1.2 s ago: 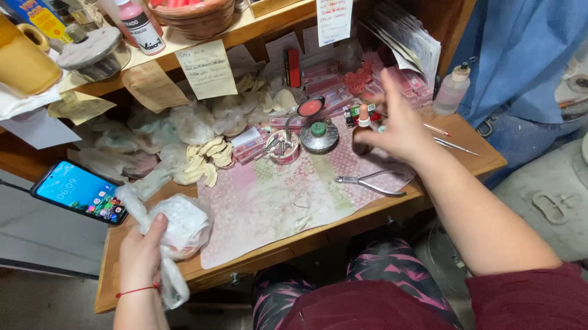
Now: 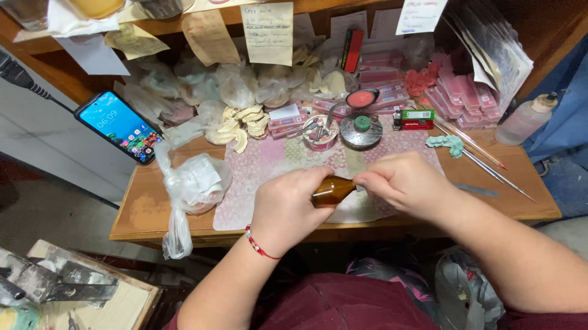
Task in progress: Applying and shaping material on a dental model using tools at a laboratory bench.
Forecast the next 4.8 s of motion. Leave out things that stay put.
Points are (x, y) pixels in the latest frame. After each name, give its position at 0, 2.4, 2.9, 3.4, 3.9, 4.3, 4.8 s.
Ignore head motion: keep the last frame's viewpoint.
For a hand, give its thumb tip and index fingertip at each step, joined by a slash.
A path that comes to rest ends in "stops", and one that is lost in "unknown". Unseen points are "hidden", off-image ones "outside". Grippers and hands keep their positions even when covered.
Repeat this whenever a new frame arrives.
mint green scrap of material: (446, 144) (446, 144) (444, 147) outside hidden hidden hidden
metal pliers: (398, 197) (398, 197) (398, 197) (398, 197) (398, 197) (398, 197) (401, 179)
left hand: (331, 208)/(331, 172) (265, 210)/(261, 194) (272, 206)/(266, 191) unknown
right hand: (359, 177)/(370, 190) (358, 47)/(370, 43) (444, 150)/(460, 140) (582, 251)/outside (518, 299)/(523, 313) (474, 271)/(471, 263) (411, 192)/(404, 183)

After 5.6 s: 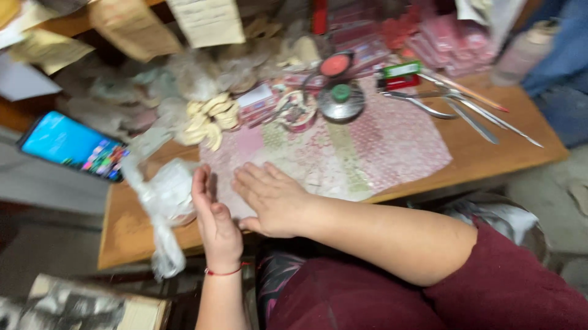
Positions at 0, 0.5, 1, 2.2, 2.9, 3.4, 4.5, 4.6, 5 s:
knotted white plastic bag with paper slip: (172, 192) (172, 192) (172, 192) (155, 223) outside outside hidden hidden hidden
left hand: (213, 206)/(198, 168) (235, 204)/(216, 169) (307, 225)/(307, 216) outside outside outside unknown
right hand: (241, 227)/(234, 182) (398, 163)/(437, 126) (496, 204)/(514, 223) (137, 237)/(168, 230) outside outside unknown

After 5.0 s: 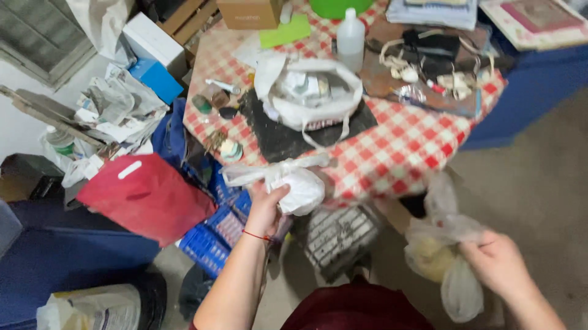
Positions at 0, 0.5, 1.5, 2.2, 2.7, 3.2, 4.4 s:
knotted white plastic bag with paper slip: (298, 190) (328, 81) hidden hidden hidden hidden hidden
knotted plastic bag with yellow dental cast: (441, 249) (428, 187) (314, 104) hidden hidden hidden hidden
white tote bag: (308, 92) (308, 92) (296, 82) (299, 71) (296, 74) (301, 69) hidden
left hand: (288, 186)/(288, 178) (326, 89)/(317, 87) (269, 95)/(269, 70) (249, 34)/(250, 31) (247, 26)/(245, 20) (241, 36)/(240, 29) unknown
right hand: (464, 244)/(457, 242) (442, 171)/(433, 166) (323, 86)/(322, 87) (271, 79)/(274, 78) (284, 85)/(286, 81) (335, 94)/(337, 73) outside

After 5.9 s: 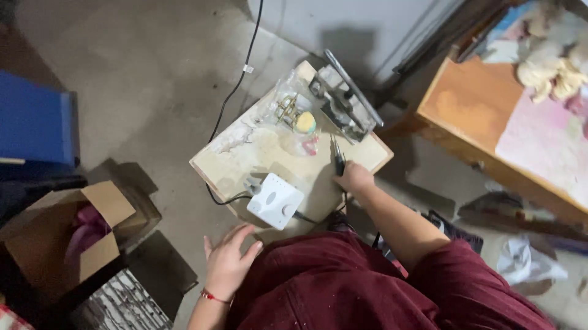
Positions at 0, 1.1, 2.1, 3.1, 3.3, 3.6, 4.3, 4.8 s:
black rotary handpiece: (338, 159) (313, 170) hidden hidden hidden hidden hidden hidden
dental model on brass articulator: (301, 120) (301, 120) (304, 126) (530, 131) (523, 126) stops
left hand: (260, 245)/(254, 229) (334, 182)/(328, 187) (326, 131)/(302, 125) (548, 160)/(560, 132) (542, 157)/(557, 123) (568, 191)/(584, 181) outside outside
right hand: (335, 181)/(348, 175) (378, 175)/(380, 173) (507, 201)/(502, 195) outside outside outside outside outside

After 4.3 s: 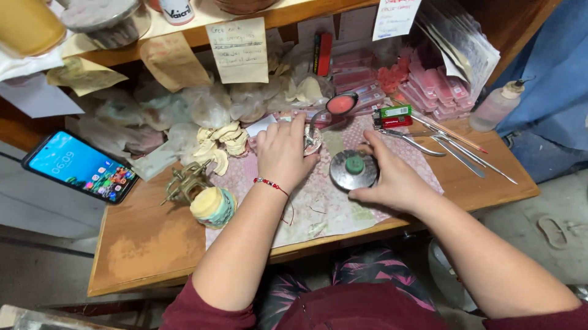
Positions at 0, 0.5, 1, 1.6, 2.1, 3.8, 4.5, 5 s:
metal alcohol burner with green cap: (354, 171) (327, 174) (326, 174) (326, 172) (326, 173) hidden hidden (328, 174)
pink tin holding a wax ladle: (308, 140) (285, 151) (280, 152) (277, 149) (277, 155) stops
left hand: (316, 160)/(302, 115) (291, 173)/(274, 125) (285, 166)/(273, 134) (297, 190)/(277, 156) (248, 161)/(244, 154) outside outside outside
right hand: (352, 197)/(366, 131) (324, 201)/(343, 139) (337, 187)/(353, 137) (339, 189)/(350, 142) (340, 189)/(351, 143) unknown

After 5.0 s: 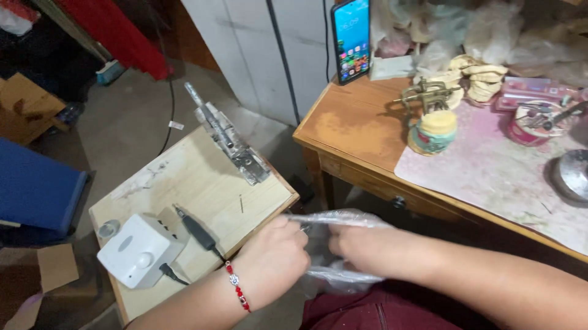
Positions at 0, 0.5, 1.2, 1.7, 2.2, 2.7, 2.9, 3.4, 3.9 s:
clear plastic bag: (340, 249) (393, 298) (200, 135) (204, 152) stops
white handwritten paper note: hidden hidden (466, 180) (459, 159) (482, 194) (498, 192) (502, 192) (516, 203) (519, 203)
left hand: (301, 263)/(297, 265) (364, 310)/(353, 300) (197, 180)/(198, 162) (454, 214)/(422, 164) (463, 193)/(454, 168) (481, 206)/(451, 202) (477, 204)/(476, 185) (481, 222)/(483, 177) (481, 225)/(483, 179)
right hand: (342, 249)/(338, 247) (384, 302)/(403, 315) (466, 187)/(491, 161) (464, 195)/(480, 157) (503, 199)/(528, 155) (509, 194)/(520, 191) (533, 188)/(534, 194) (565, 196)/(556, 209) (574, 204)/outside

